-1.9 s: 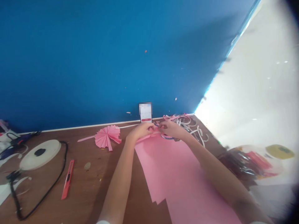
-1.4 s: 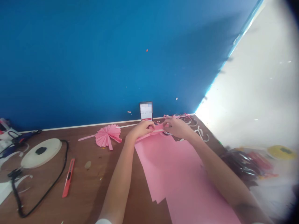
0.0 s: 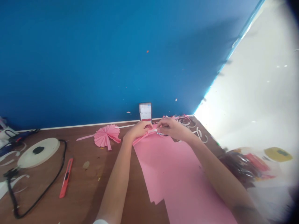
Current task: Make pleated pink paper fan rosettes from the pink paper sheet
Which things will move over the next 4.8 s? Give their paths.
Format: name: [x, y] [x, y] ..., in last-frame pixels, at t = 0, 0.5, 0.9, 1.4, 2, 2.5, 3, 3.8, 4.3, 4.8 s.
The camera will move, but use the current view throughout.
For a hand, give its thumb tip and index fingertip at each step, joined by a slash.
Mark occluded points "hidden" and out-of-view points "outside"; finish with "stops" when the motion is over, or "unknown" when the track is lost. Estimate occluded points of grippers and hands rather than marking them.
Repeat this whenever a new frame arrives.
pleated pink paper fan: [151, 132] [151, 131] [151, 131] [152, 130] [151, 130] [151, 125] stops
short white tape strip: [156, 130] [155, 130] [155, 131] [156, 130] [156, 130] [159, 135] hidden hidden hidden [157, 138]
left hand: [148, 129]/[153, 130] [147, 130]/[151, 132] [148, 130]/[152, 131] [148, 131]/[152, 131] [148, 134]/[152, 130] [150, 128]/[151, 123] [152, 122]/[150, 122] [152, 123]/[149, 123] [153, 125]/[152, 123] [151, 124]/[151, 123]
right hand: [159, 128]/[159, 131] [161, 128]/[161, 130] [164, 127]/[163, 130] [165, 127]/[165, 129] [166, 126]/[165, 129] [164, 128]/[168, 133] [152, 131]/[160, 136] [152, 127]/[156, 131] [153, 128]/[154, 131] [158, 133]/[161, 135]

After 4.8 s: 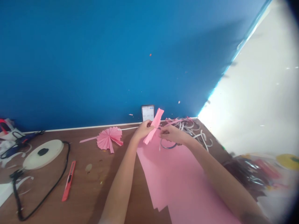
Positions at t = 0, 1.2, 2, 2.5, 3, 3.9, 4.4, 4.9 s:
pleated pink paper fan: [155, 126] [159, 131] [161, 132] [160, 134] [161, 138] [158, 132] [156, 135] [157, 130]
short white tape strip: [160, 142] [160, 131] hidden hidden hidden [165, 126] [162, 133] [161, 136]
left hand: [154, 127]/[154, 126] [157, 130]/[158, 131] [161, 131]/[161, 133] [158, 132]/[160, 132] [160, 137]/[163, 136] [156, 130]/[160, 129] [156, 134]/[160, 133] [155, 127]/[158, 126]
right hand: [161, 136]/[164, 139] [168, 130]/[169, 133] [172, 129]/[171, 131] [171, 132]/[170, 134] unknown

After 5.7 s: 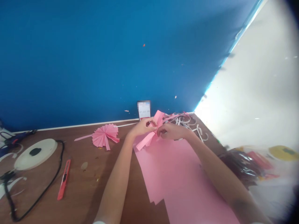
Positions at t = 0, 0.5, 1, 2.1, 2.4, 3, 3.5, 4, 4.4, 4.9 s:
pleated pink paper fan: [154, 129] [153, 127] [154, 127] [155, 131] [149, 134] [155, 127] [164, 139] stops
short white tape strip: [158, 137] [159, 140] [157, 129] [156, 132] [155, 135] [163, 116] [161, 119] [155, 123] [154, 123] [152, 127]
left hand: [156, 128]/[157, 127] [152, 124]/[153, 123] [153, 124]/[156, 124] [155, 124]/[154, 115] [153, 126]/[157, 117] [145, 120]/[143, 120] [152, 133]/[153, 129] [154, 122]/[152, 126] [147, 120]/[145, 124] [146, 127]/[144, 130]
right hand: [165, 136]/[160, 138] [166, 139]/[164, 142] [165, 127]/[164, 131] [159, 127]/[162, 130] [158, 130]/[159, 133] [167, 118]/[166, 118] [164, 121]/[162, 120] [160, 124]/[157, 123] [163, 123]/[163, 126] [163, 125]/[163, 129]

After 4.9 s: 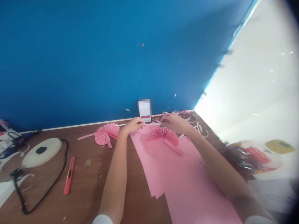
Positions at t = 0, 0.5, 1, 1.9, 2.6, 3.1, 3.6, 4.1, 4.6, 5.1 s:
short white tape strip: [153, 124] [156, 122] [157, 120] [143, 125] [157, 122] [155, 117] [155, 119] [155, 124] [154, 126] [150, 137]
left hand: [147, 125]/[145, 128] [155, 124]/[156, 123] [158, 122]/[158, 125] [145, 112]/[144, 115] [157, 125]/[159, 123] [153, 126]/[158, 121] [155, 127]/[158, 123] [155, 127]/[160, 122] [153, 130]/[156, 120] [147, 136]/[149, 135]
right hand: [163, 123]/[163, 126] [162, 124]/[160, 127] [162, 121]/[160, 124] [165, 115]/[160, 115] [170, 116]/[168, 115] [157, 120]/[156, 116] [157, 123]/[156, 118] [158, 123]/[157, 118] [158, 126]/[155, 118] [162, 132]/[158, 133]

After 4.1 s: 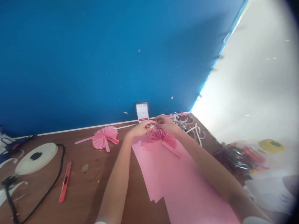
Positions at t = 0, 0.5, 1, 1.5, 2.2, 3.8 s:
pleated pink paper fan: [162, 139] [162, 139] [162, 139] [162, 139] [153, 137] [155, 137]
short white tape strip: [152, 126] [151, 128] [148, 139] [146, 140] [146, 143] [151, 144]
left hand: [153, 129]/[158, 124] [151, 132]/[154, 122] [145, 139]/[147, 138] [150, 138]/[151, 139] [144, 143]/[149, 138] [146, 145]/[151, 139]
right hand: [156, 125]/[155, 120] [156, 128]/[152, 120] [160, 134]/[155, 136] [159, 132]/[155, 134] [160, 141]/[157, 141] [165, 141]/[161, 140]

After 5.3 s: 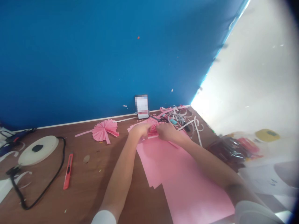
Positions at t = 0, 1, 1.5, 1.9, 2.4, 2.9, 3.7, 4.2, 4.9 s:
left hand: [145, 139]/[149, 133] [145, 140]/[149, 135] [144, 139]/[147, 134] [142, 136]/[146, 132] [142, 137]/[145, 133] [148, 136]/[150, 133] [152, 133]/[153, 131] [150, 131]/[154, 129] [140, 134]/[144, 130]

